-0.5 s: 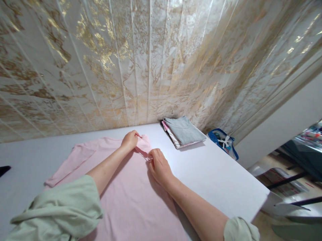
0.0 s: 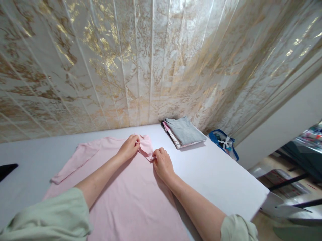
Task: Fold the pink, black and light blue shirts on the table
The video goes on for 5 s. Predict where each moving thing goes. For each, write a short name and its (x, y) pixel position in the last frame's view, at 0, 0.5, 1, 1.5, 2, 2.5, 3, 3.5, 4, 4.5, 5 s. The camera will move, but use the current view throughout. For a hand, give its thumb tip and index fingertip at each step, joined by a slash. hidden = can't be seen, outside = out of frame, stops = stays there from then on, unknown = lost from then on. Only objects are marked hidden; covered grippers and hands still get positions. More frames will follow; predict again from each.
pink T-shirt: (123, 182) (124, 182) (124, 180) (124, 181) (125, 182) (123, 190) (113, 190) (116, 188) (112, 182) stops
left hand: (138, 144)/(139, 144) (146, 140)/(143, 142) (152, 139)/(151, 140) (149, 139)/(150, 139) (143, 144)/(146, 138) (138, 155)/(139, 146) (124, 171)/(125, 158) (134, 152)/(136, 150) (148, 152)/(147, 143) (140, 143)/(140, 139) (137, 143)/(138, 137)
right hand: (158, 159)/(153, 158) (155, 159)/(151, 158) (156, 159)/(153, 159) (160, 159)/(158, 158) (155, 158)/(148, 155) (157, 159)/(154, 149) (153, 162)/(152, 150) (159, 148)/(159, 150) (157, 138)/(156, 134) (164, 138)/(164, 136) (147, 143)/(150, 135)

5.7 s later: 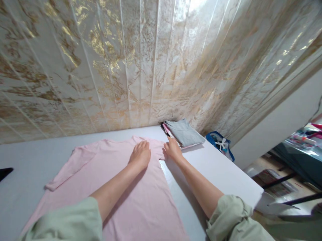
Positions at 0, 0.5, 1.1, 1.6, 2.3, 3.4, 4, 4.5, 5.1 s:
left hand: (148, 150)/(148, 143) (156, 158)/(153, 148) (155, 158)/(153, 148) (156, 158)/(153, 149) (156, 159)/(153, 149) (160, 168)/(154, 153) (154, 178)/(154, 162) (153, 199)/(154, 188) (159, 192)/(161, 195)
right hand: (166, 144)/(167, 138) (164, 153)/(165, 154) (164, 153)/(167, 146) (162, 155)/(166, 155) (160, 158)/(161, 158) (167, 152)/(164, 148) (168, 158)/(163, 159) (163, 159)/(163, 158) (164, 158)/(163, 157)

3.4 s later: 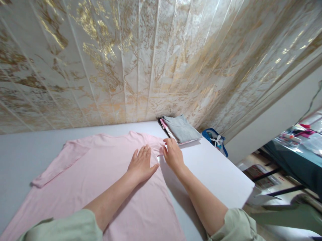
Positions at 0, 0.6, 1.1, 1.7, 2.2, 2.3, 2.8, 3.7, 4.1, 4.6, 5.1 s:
pink T-shirt: (106, 180) (105, 182) (105, 184) (105, 185) (106, 185) (106, 185) (104, 185) (106, 184) (105, 183) (109, 188) (103, 188)
left hand: (157, 163)/(151, 148) (151, 174)/(150, 157) (149, 195)/(151, 184) (155, 188)/(157, 191) (155, 187)/(157, 190) (155, 188)/(157, 190) (156, 178)/(158, 176) (154, 183)/(157, 191) (160, 182)/(160, 167) (153, 168)/(157, 165) (113, 150)/(110, 141)
right hand: (164, 148)/(161, 144) (165, 153)/(160, 154) (160, 155)/(160, 153) (161, 154)/(160, 153) (162, 151)/(160, 151) (162, 151)/(160, 150) (162, 150)/(160, 150) (162, 150)/(160, 150) (163, 148)/(160, 148) (155, 154)/(152, 154) (147, 162)/(145, 156)

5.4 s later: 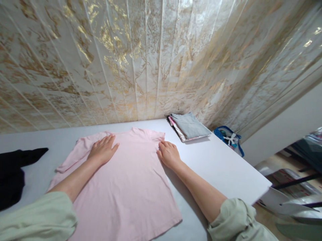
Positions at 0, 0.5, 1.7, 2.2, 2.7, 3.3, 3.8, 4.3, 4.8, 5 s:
pink T-shirt: (115, 172) (112, 172) (111, 172) (110, 173) (110, 173) (110, 174) (112, 173) (117, 169) (116, 165) (117, 165)
left hand: (117, 144)/(114, 137) (158, 158)/(159, 154) (150, 191)/(158, 190) (157, 236)/(157, 234) (158, 221)/(163, 227) (161, 204)/(162, 202) (153, 148)/(152, 143) (153, 133)/(154, 132) (157, 134)/(156, 134) (158, 130)/(157, 131)
right hand: (158, 151)/(158, 145) (162, 148)/(157, 144) (156, 150)/(158, 142) (156, 150)/(158, 142) (156, 151)/(158, 142) (157, 150)/(158, 142) (159, 150)/(162, 148) (160, 150)/(163, 150) (153, 156)/(155, 151) (154, 156)/(156, 153)

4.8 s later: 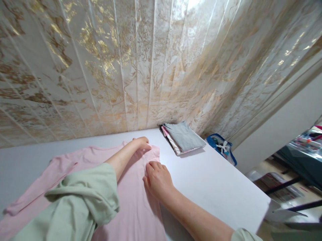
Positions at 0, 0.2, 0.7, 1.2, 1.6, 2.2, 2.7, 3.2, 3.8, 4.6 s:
left hand: (150, 147)/(148, 147) (150, 143)/(149, 144) (155, 147)/(154, 146) (153, 142)/(156, 139) (153, 170)/(154, 168) (160, 177)/(159, 165) (161, 180)/(158, 164) (160, 181)/(157, 164) (160, 181)/(159, 167) (147, 174)/(149, 171)
right hand: (145, 177)/(147, 170) (146, 177)/(148, 173) (147, 178)/(148, 173) (145, 178)/(148, 173) (166, 152)/(163, 153) (156, 145)/(159, 146) (160, 148)/(161, 144) (138, 151)/(139, 142) (150, 138)/(151, 135) (152, 142)/(151, 140)

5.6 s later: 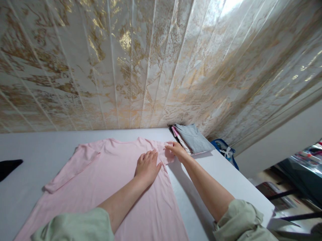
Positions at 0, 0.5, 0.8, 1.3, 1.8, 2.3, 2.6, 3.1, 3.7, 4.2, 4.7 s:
left hand: (160, 162)/(159, 153) (160, 163)/(159, 154) (166, 169)/(167, 163) (166, 170)/(167, 164) (166, 170)/(168, 168) (166, 170)/(168, 168) (167, 168)/(168, 164) (163, 162)/(164, 161) (145, 137)/(157, 143) (147, 144)/(153, 142) (148, 145)/(154, 142)

